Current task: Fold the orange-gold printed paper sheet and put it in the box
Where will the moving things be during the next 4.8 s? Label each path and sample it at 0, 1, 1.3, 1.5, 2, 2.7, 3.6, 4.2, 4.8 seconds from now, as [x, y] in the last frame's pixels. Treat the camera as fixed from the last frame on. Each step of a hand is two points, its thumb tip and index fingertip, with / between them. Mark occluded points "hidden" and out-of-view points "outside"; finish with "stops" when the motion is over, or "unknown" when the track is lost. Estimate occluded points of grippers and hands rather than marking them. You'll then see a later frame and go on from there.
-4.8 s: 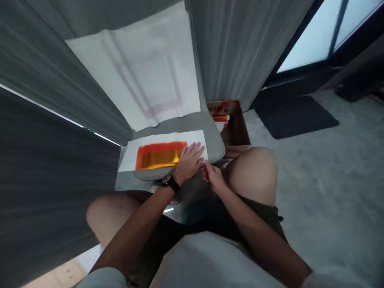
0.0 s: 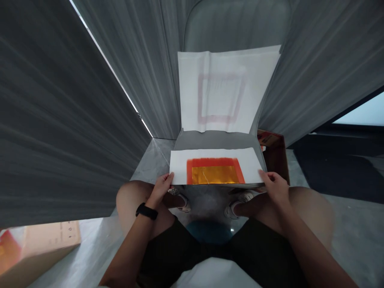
white paper sheet with orange-gold print: [215, 168] [221, 170] [220, 171] [221, 172] [225, 175] [216, 176] [215, 170] [225, 167] [221, 142]
left hand: [176, 172]/[175, 180] [183, 177]/[181, 185] [179, 176]/[179, 182] [173, 179]/[179, 184] [212, 184]/[213, 191] [206, 188]/[206, 191] [176, 178]/[174, 182] [185, 170]/[182, 172] [175, 144]/[173, 143]
right hand: [259, 168]/[263, 177] [214, 179]/[218, 187] [212, 180]/[215, 189] [214, 182]/[216, 189] [216, 184]/[217, 190] [259, 180]/[261, 190] [260, 183]/[263, 185] [268, 170]/[268, 172] [275, 139]/[272, 137]

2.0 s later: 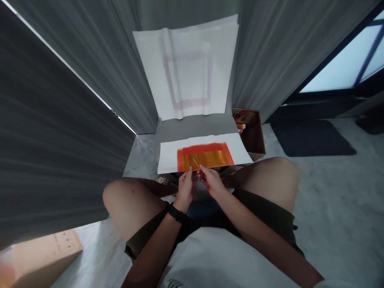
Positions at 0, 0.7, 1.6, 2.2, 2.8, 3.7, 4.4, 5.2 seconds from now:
white paper sheet with orange-gold print: [204, 155] [198, 158] [196, 154] [205, 149] [197, 126] [195, 139] stops
left hand: [193, 166]/[196, 172] [188, 170]/[191, 174] [159, 168]/[159, 172] [168, 159]/[166, 161] [152, 135]/[151, 134] [155, 140]/[158, 136] [191, 153]/[190, 141] [193, 157]/[196, 148]
right hand: [197, 165]/[199, 170] [235, 154]/[238, 163] [237, 156]/[241, 158] [243, 144]/[244, 146] [243, 113]/[241, 112] [235, 144]/[229, 144] [242, 144]/[239, 138] [208, 153]/[205, 145]

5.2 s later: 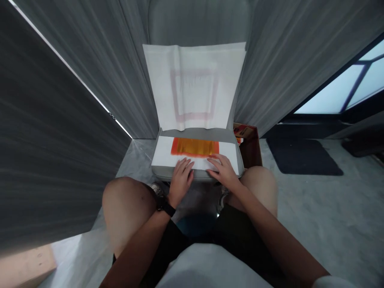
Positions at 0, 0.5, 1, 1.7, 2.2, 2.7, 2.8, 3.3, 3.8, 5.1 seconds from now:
white paper sheet with orange-gold print: [195, 153] [194, 150] [195, 151] [194, 143] stops
left hand: [193, 173]/[196, 163] [203, 181]/[207, 168] [201, 179]/[202, 166] [192, 182]/[196, 175] [198, 195]/[200, 191] [141, 211]/[144, 207] [160, 192]/[163, 191] [180, 193]/[183, 193] [148, 201]/[151, 197] [208, 155]/[208, 158]
right hand: [208, 169]/[205, 160] [211, 158]/[208, 156] [211, 132]/[211, 134] [233, 149]/[228, 143] [259, 218]/[253, 205] [262, 210]/[256, 198] [246, 187]/[241, 179] [272, 223]/[266, 217] [255, 200]/[249, 194] [226, 165]/[221, 158]

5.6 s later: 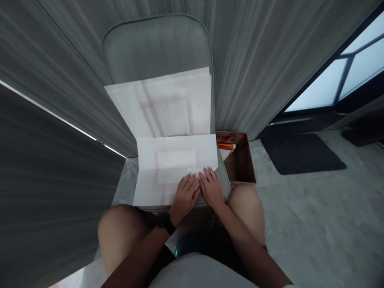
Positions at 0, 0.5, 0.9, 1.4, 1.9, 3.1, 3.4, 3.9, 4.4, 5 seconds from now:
left hand: [197, 190]/[200, 179] [198, 191]/[196, 177] [199, 192]/[196, 176] [199, 192]/[196, 175] [199, 192]/[196, 175] [195, 188]/[195, 175] [195, 188]/[195, 176] [195, 188]/[195, 176] [196, 189]/[196, 175] [206, 196]/[206, 181]
right hand: [200, 180]/[198, 173] [201, 180]/[199, 173] [201, 181]/[199, 171] [202, 180]/[200, 169] [201, 179]/[200, 169] [209, 169]/[213, 162] [213, 166]/[222, 161] [216, 165]/[221, 160] stops

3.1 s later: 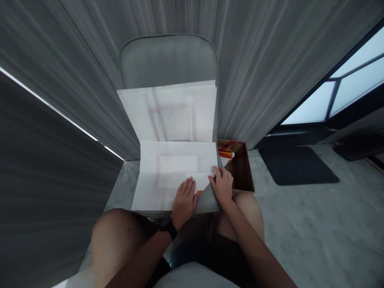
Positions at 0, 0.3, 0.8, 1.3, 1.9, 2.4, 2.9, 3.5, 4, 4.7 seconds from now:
left hand: [196, 194]/[196, 180] [196, 194]/[196, 181] [195, 194]/[196, 181] [196, 195]/[197, 181] [206, 202]/[207, 187] [190, 225]/[192, 207] [143, 213]/[129, 201] [144, 207]/[141, 202] [156, 208]/[148, 200] [162, 202]/[166, 190]
right hand: [210, 175]/[214, 168] [214, 173]/[222, 168] [216, 172]/[222, 167] [218, 172]/[222, 167] [218, 172]/[223, 167] [217, 172]/[223, 167] [202, 189]/[202, 180] [197, 212]/[192, 205] [171, 220]/[167, 211] [172, 203]/[173, 203]

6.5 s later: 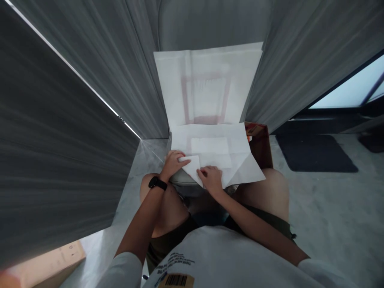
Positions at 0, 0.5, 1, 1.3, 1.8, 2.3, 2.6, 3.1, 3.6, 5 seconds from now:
left hand: [189, 160]/[185, 160] [192, 169]/[194, 161] [190, 170]/[190, 160] [190, 170]/[191, 159] [191, 169]/[192, 159] [189, 169]/[190, 160] [189, 170]/[191, 159] [190, 170]/[191, 160] [193, 172]/[191, 160] [194, 172]/[190, 160]
right hand: [198, 170]/[199, 174] [200, 166]/[202, 171] [201, 167]/[203, 169] [202, 166]/[203, 169] [200, 167]/[199, 160] [201, 167]/[198, 160] [201, 168]/[197, 160] [200, 169]/[198, 160] [197, 173]/[198, 161] [196, 200]/[193, 202]

